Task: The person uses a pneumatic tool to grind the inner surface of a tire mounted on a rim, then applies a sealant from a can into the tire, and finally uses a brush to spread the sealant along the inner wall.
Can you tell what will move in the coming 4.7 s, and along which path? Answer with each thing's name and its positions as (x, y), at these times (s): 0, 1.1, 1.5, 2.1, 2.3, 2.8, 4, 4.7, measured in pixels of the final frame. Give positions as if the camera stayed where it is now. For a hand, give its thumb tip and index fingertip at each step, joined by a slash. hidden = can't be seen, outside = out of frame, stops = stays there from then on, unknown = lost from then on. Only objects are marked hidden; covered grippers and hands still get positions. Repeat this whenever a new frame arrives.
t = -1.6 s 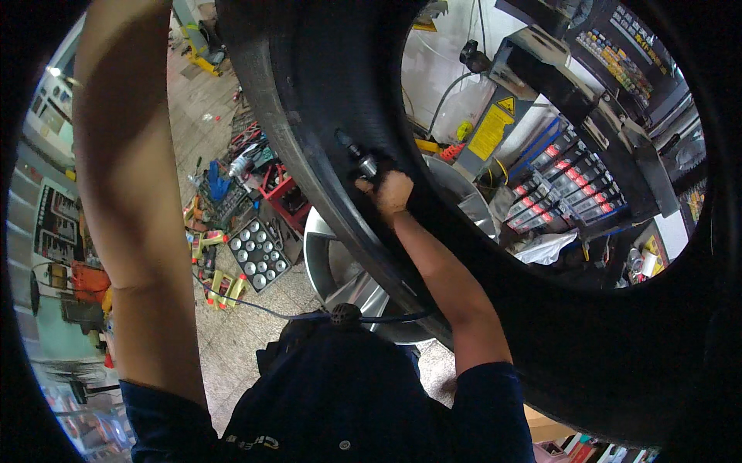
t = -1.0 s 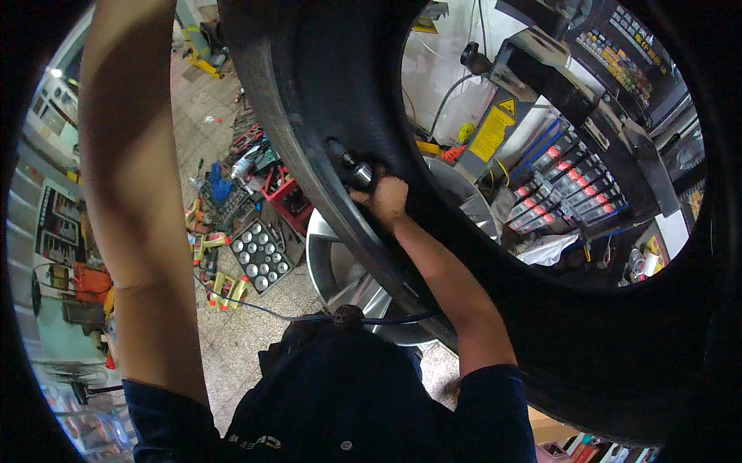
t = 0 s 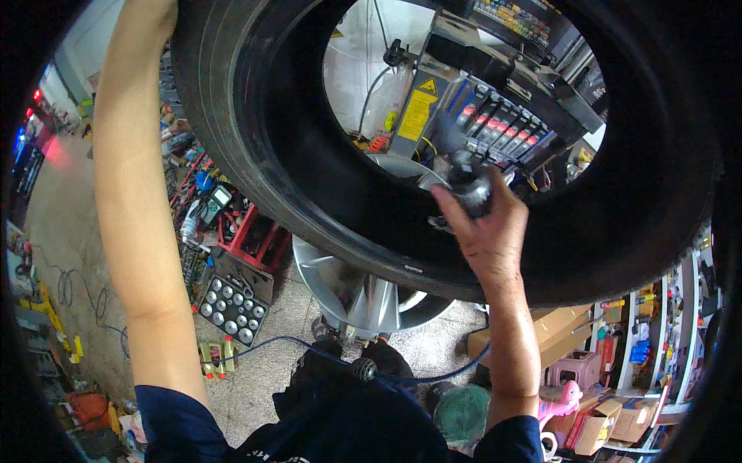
pneumatic grinder: (466, 179) (195, 263) (230, 242) (224, 236) (223, 235) (230, 233) (231, 216) (255, 218)
black rubber tire: (452, 122) (438, 128) stops
blue air hose: (278, 339) (278, 339) (278, 339) (278, 339) (278, 339) (278, 339) (115, 301) (131, 333)
right hand: (439, 188)/(467, 176) (319, 351)/(329, 341) (340, 337)/(349, 338) (322, 336)/(332, 338) (333, 331)/(340, 334) (341, 324)/(350, 326) (227, 223)/(228, 227) (247, 230)/(263, 238)

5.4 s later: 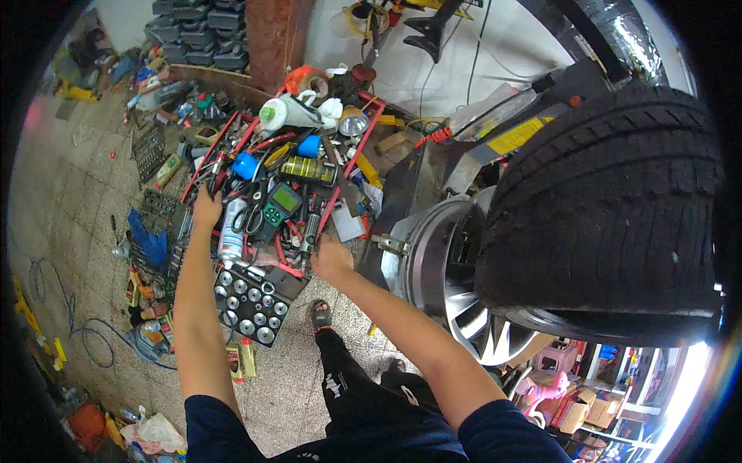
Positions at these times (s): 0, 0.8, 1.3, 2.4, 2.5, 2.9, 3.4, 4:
black rubber tire: (603, 220) (603, 220) (603, 220) (626, 192) (623, 189) (628, 232) (640, 256) (636, 194)
left hand: (219, 191)/(206, 179) (369, 326)/(361, 306) (387, 393)/(382, 375) (491, 307)/(477, 274) (493, 311)/(478, 279) (519, 327)/(510, 310) (514, 347)/(507, 343) (469, 328)/(445, 313)
right hand: (316, 254)/(326, 245) (375, 339)/(372, 335) (539, 388)/(525, 363) (704, 287)/(703, 238) (704, 288)/(703, 241) unknown

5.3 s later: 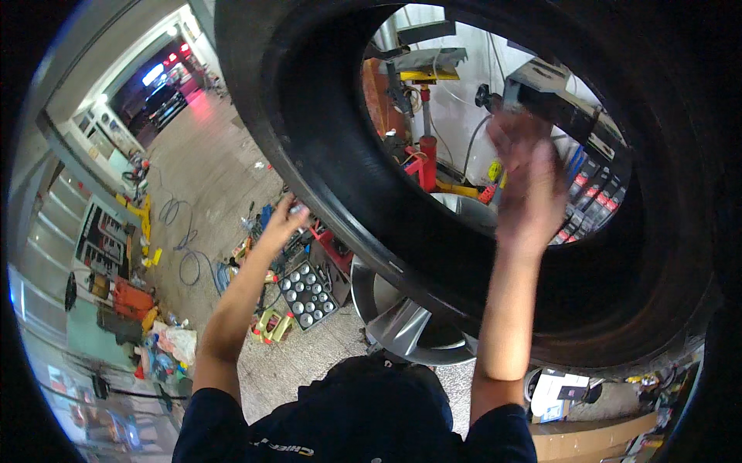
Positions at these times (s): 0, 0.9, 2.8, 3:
black rubber tire: (475, 162) (479, 177) (528, 176) (528, 176)
left hand: (305, 210)/(300, 193) (302, 115)/(261, 78) (364, 327)/(370, 325) (421, 369)/(430, 379)
right hand: (530, 147)/(510, 120) (399, 287)/(419, 284) (414, 334)/(423, 327) (400, 375)/(414, 360)

